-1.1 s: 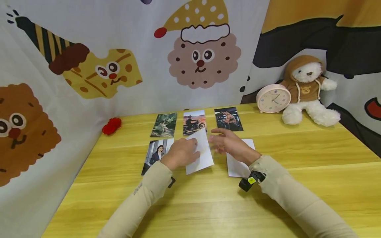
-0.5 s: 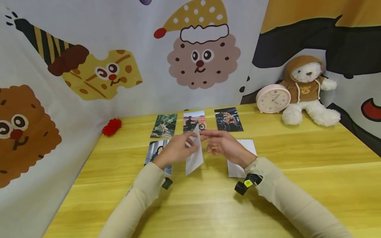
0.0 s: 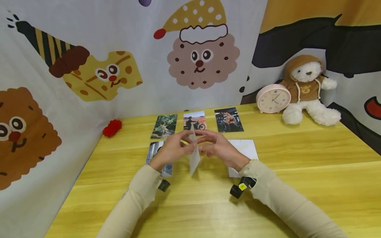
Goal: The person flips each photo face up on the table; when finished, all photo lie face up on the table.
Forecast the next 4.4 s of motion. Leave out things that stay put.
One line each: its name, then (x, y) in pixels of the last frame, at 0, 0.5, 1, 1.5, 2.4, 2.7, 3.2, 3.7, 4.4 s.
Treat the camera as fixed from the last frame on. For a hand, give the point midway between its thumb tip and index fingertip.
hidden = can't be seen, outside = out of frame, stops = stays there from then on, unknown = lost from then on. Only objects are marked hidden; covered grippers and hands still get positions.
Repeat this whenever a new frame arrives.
sunset field photo: (195, 151) (194, 150) (191, 151) (186, 143) (196, 155) stops
left hand: (198, 139) (194, 137) (187, 138) (176, 139) (185, 157) (184, 159) (182, 163) (196, 150) (228, 160)
right hand: (197, 138) (193, 140) (189, 143) (194, 143) (207, 155) (205, 157) (206, 162) (212, 145) (255, 152)

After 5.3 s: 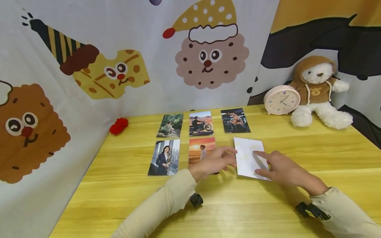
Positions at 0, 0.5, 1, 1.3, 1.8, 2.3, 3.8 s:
photo of a person in a tea room: (252, 158) (251, 156) (243, 157) (242, 156) (241, 154) (239, 151) (243, 156)
left hand: (239, 156) (242, 149) (243, 146) (243, 144) (244, 146) (241, 151) (231, 158)
right hand: (255, 163) (245, 150) (242, 147) (242, 145) (244, 140) (250, 144) (253, 155)

